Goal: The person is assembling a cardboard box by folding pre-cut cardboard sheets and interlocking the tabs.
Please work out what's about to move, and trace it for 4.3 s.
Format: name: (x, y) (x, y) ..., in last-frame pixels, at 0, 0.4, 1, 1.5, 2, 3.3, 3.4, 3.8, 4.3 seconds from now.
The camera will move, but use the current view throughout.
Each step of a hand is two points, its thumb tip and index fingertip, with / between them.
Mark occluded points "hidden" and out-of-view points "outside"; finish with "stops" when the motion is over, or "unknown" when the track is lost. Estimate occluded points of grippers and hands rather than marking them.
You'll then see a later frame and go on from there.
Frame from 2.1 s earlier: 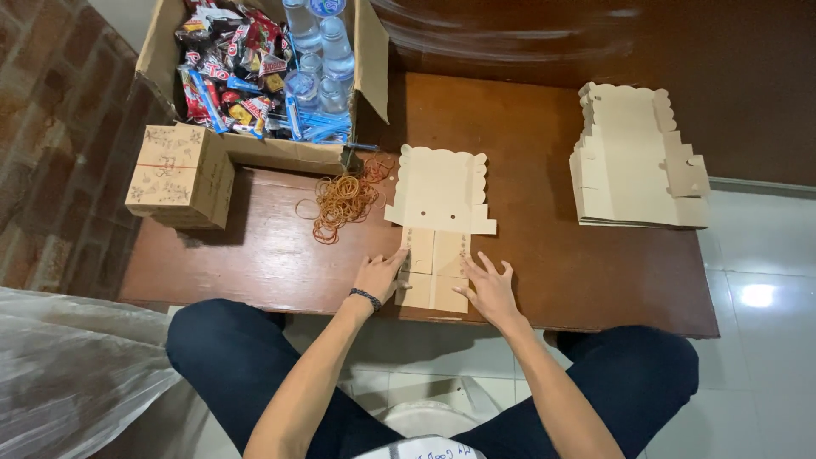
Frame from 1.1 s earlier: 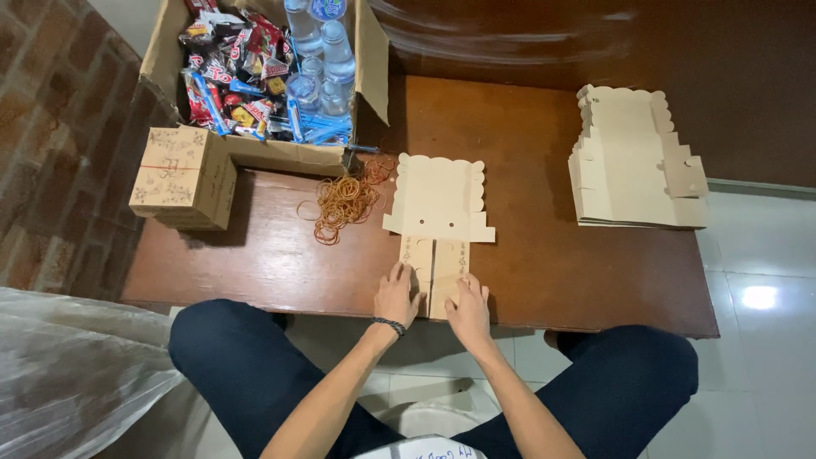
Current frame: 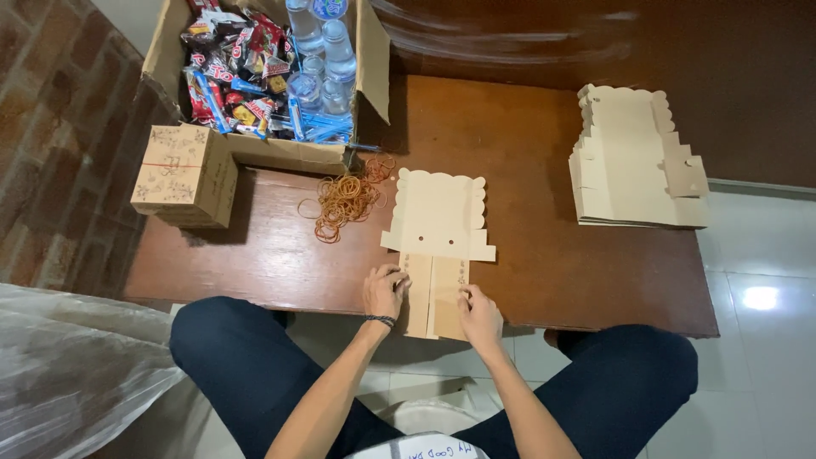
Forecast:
pre-cut kraft cardboard box sheet with scalloped lid: (436, 252) (436, 254) (435, 254) (434, 252) (435, 252) (434, 268) stops
left hand: (412, 276)/(403, 276) (406, 276)/(381, 243) (411, 274)/(402, 241) (408, 268)/(409, 222) (405, 273)/(409, 228) (403, 288)/(405, 271) (405, 287)/(405, 275) (406, 265)/(398, 248) (409, 271)/(400, 231)
right hand: (462, 299)/(460, 293) (459, 286)/(492, 264) (450, 283)/(466, 247) (445, 285)/(464, 231) (447, 285)/(463, 235) (458, 291)/(458, 277) (458, 287)/(459, 277) (454, 280)/(481, 248) (452, 279)/(471, 238)

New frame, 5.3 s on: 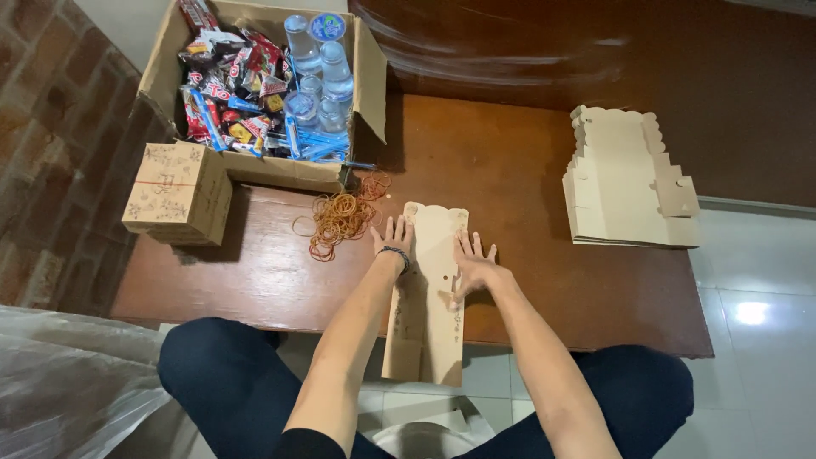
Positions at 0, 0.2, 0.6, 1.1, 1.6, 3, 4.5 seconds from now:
pre-cut kraft cardboard box sheet with scalloped lid: (430, 291) (428, 292) (428, 293) (428, 292) (428, 291) (435, 286) (435, 259)
left hand: (401, 256)/(410, 226) (401, 251)/(410, 225) (405, 247)/(411, 225) (398, 247)/(411, 227) (395, 281)/(408, 242) (390, 367)/(402, 314) (407, 327)/(412, 314)
right hand: (451, 308)/(456, 240) (449, 304)/(457, 235) (449, 294)/(457, 227) (449, 294)/(456, 232) (448, 294)/(454, 250) (456, 385)/(465, 327) (454, 343)/(463, 323)

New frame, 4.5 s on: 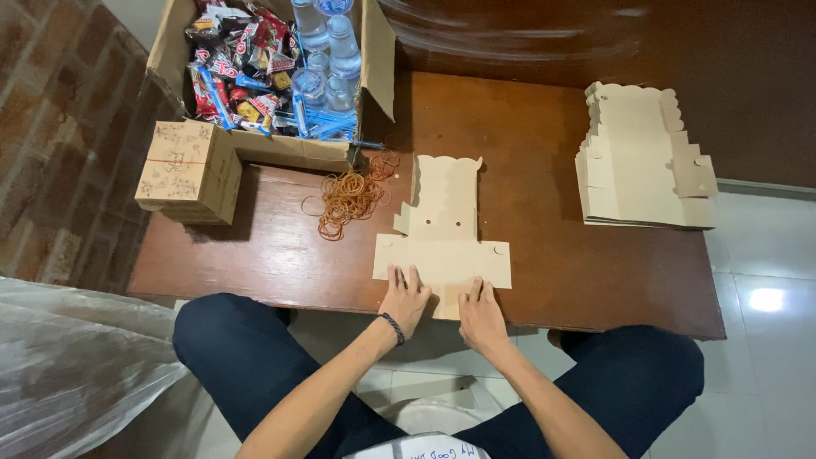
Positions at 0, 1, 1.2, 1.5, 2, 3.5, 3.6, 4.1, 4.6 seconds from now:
left hand: (414, 307)/(419, 295) (414, 312)/(418, 290) (417, 298)/(417, 289) (413, 287)/(411, 287) (414, 274)/(408, 276) (425, 283)/(426, 268) (429, 287)/(426, 266) (421, 290)/(430, 273) (416, 301)/(418, 257)
right hand: (461, 324)/(471, 304) (470, 324)/(460, 284) (465, 323)/(461, 287) (473, 301)/(465, 295) (464, 285)/(470, 284) (465, 286)/(491, 262) (466, 285)/(486, 259) (446, 299)/(445, 281) (417, 329)/(415, 290)

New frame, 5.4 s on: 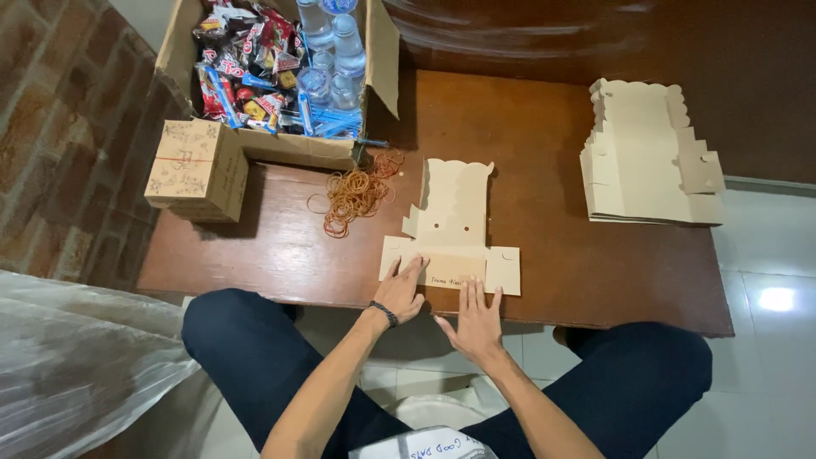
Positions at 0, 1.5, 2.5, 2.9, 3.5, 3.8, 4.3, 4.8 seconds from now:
pre-cut kraft cardboard box sheet with scalloped lid: (451, 237) (455, 232) (456, 232) (456, 231) (455, 255) (453, 262) (452, 273) (449, 281)
left hand: (422, 292)/(424, 257) (430, 287)/(439, 266) (431, 285)/(437, 268) (430, 285)/(437, 269) (431, 286)/(434, 270) (430, 283)/(428, 266) (429, 288)/(429, 260) (433, 281)/(431, 255)
right hand: (434, 318)/(461, 286) (459, 223)/(478, 205) (488, 209)/(519, 189) (492, 209)/(493, 207) (507, 254)/(490, 239) (502, 281)/(489, 262) (488, 291)/(485, 276) (505, 310)/(484, 287)

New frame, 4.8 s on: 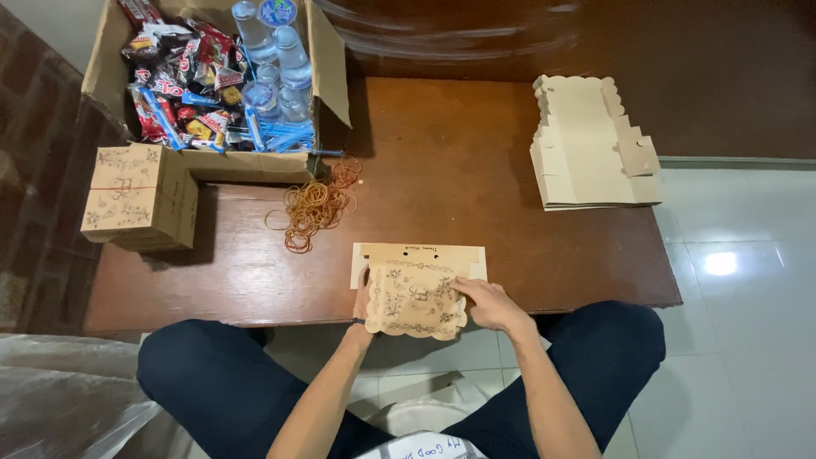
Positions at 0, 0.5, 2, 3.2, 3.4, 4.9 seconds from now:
pre-cut kraft cardboard box sheet with scalloped lid: (418, 284) (417, 284) (418, 280) (418, 284) (418, 281) (417, 256)
left hand: (402, 286)/(397, 260) (406, 291)/(400, 263) (404, 292)/(405, 267) (386, 297)/(377, 261) (391, 295)/(381, 264) (400, 296)/(403, 280)
right hand: (475, 306)/(452, 285) (415, 281)/(425, 265) (393, 268)/(400, 251) (412, 344)/(424, 285) (437, 326)/(425, 282) (425, 261)/(418, 239)

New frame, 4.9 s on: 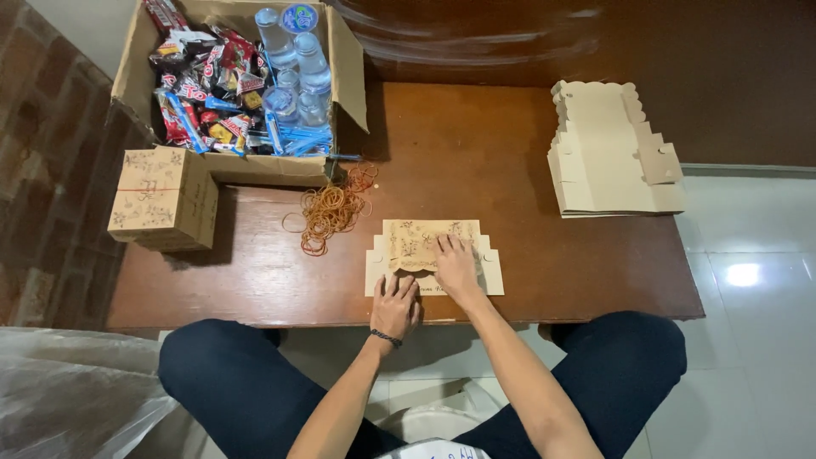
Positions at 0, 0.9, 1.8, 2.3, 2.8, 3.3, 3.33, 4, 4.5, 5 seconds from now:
pre-cut kraft cardboard box sheet with scalloped lid: (432, 259) (431, 255) (431, 255) (430, 255) (426, 254) (432, 255) (431, 255) (433, 256) (431, 254) (425, 233)
left hand: (414, 298)/(418, 282) (413, 296)/(411, 271) (420, 292)/(407, 270) (420, 291)/(408, 269) (418, 291)/(409, 268) (416, 293)/(396, 265) (416, 292)/(396, 264) (408, 267)/(381, 250) (396, 250)/(363, 236) (417, 226)/(382, 187)
right hand: (440, 265)/(434, 242) (408, 257)/(410, 240) (383, 245)/(390, 225) (418, 238)/(425, 220) (448, 234)/(457, 217) (472, 311)/(491, 277) (471, 312)/(490, 277) (458, 296)/(472, 277) (453, 283)/(468, 275) (457, 282)/(456, 280)

